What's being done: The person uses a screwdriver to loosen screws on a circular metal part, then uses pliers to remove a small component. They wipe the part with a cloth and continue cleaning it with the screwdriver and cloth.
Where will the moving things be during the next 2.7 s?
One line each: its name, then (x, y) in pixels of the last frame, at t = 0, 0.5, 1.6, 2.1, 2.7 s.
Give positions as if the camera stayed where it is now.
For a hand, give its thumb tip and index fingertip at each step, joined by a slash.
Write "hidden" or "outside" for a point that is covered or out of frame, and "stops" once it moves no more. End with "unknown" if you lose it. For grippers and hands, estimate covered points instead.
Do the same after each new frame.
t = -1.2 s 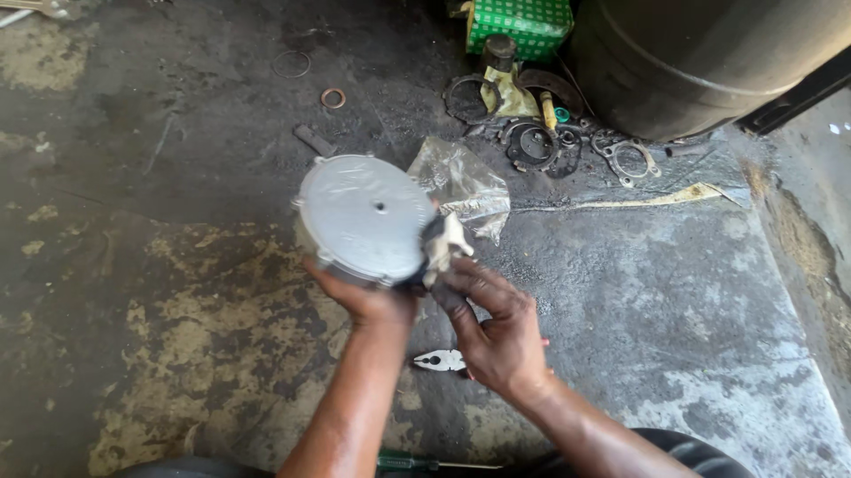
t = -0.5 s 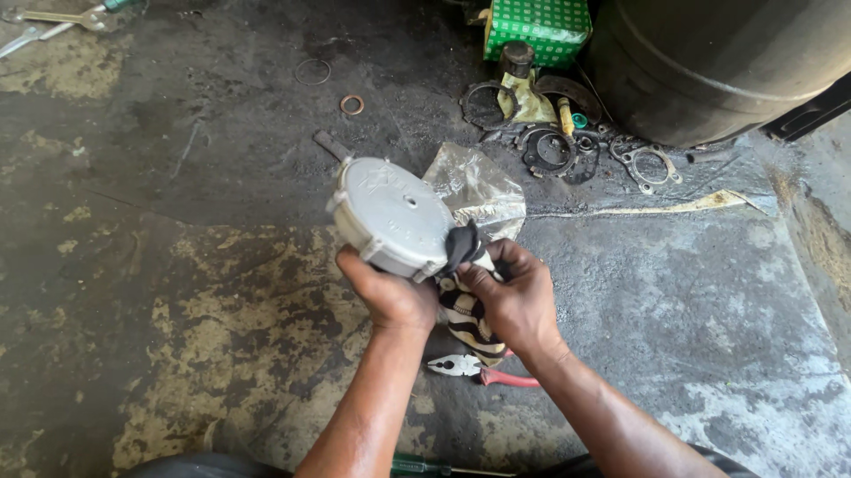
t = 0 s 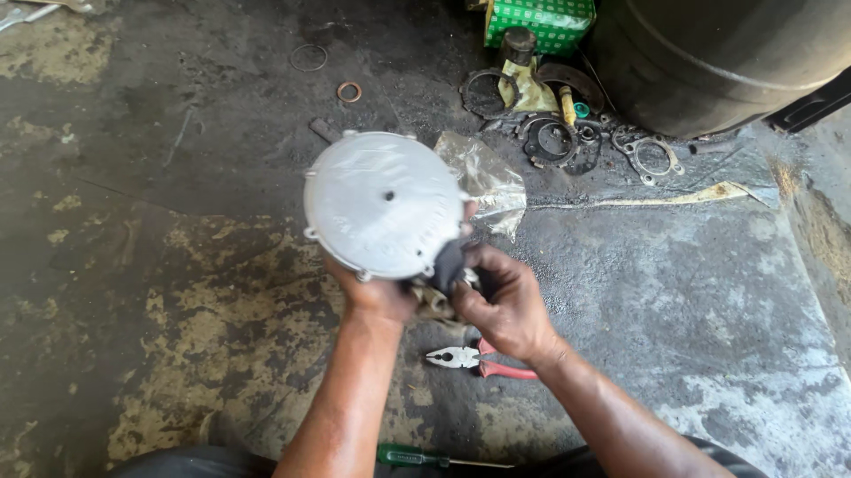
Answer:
round silver metal part: (384, 206) (369, 208) (319, 207) (337, 213) (371, 215)
black and white striped cloth: (445, 283) (445, 320) (459, 316) (444, 313) (445, 339)
left hand: (323, 208)/(402, 169) (319, 215)/(404, 170) (264, 230)/(350, 158) (280, 240)/(350, 162) (290, 252)/(338, 182)
right hand: (460, 286)/(453, 274) (458, 300)/(460, 273) (474, 287)/(475, 275) (431, 305)/(446, 280) (454, 285)/(456, 283)

